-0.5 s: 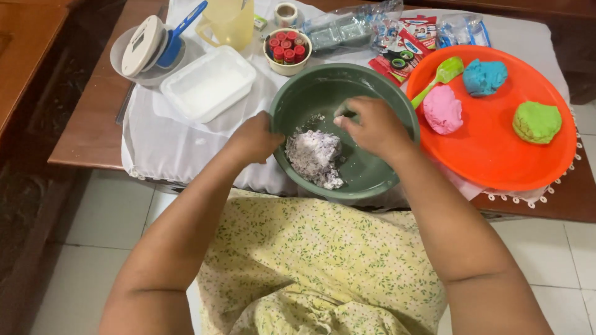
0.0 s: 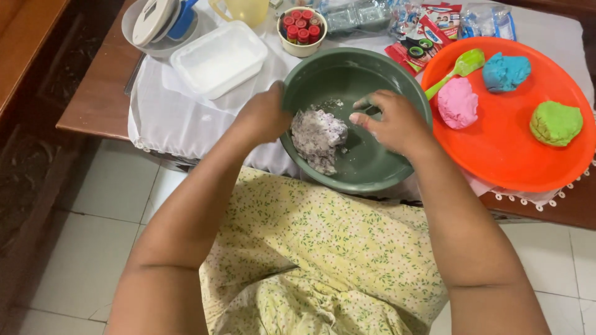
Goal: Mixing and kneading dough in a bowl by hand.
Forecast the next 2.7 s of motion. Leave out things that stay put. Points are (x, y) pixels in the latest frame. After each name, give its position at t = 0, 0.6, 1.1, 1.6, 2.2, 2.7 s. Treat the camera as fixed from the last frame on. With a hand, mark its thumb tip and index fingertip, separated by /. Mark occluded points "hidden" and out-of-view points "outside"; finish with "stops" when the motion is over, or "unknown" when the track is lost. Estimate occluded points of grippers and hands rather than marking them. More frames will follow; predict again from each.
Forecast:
green plastic mixing bowl: (356, 120) (349, 120) (341, 116) (335, 111) (337, 117) (333, 114)
crumbly pale purple dough: (319, 138) (313, 134) (309, 142) (304, 152) (307, 157) (313, 164)
left hand: (290, 119)/(282, 95) (284, 88)/(285, 86) (274, 85)/(276, 89) (277, 93)/(276, 90) stops
right hand: (352, 118)/(358, 110) (308, 102)/(319, 106) (295, 124)/(282, 121) (287, 108)/(295, 118) (305, 148)/(312, 148) (287, 149)/(302, 145)

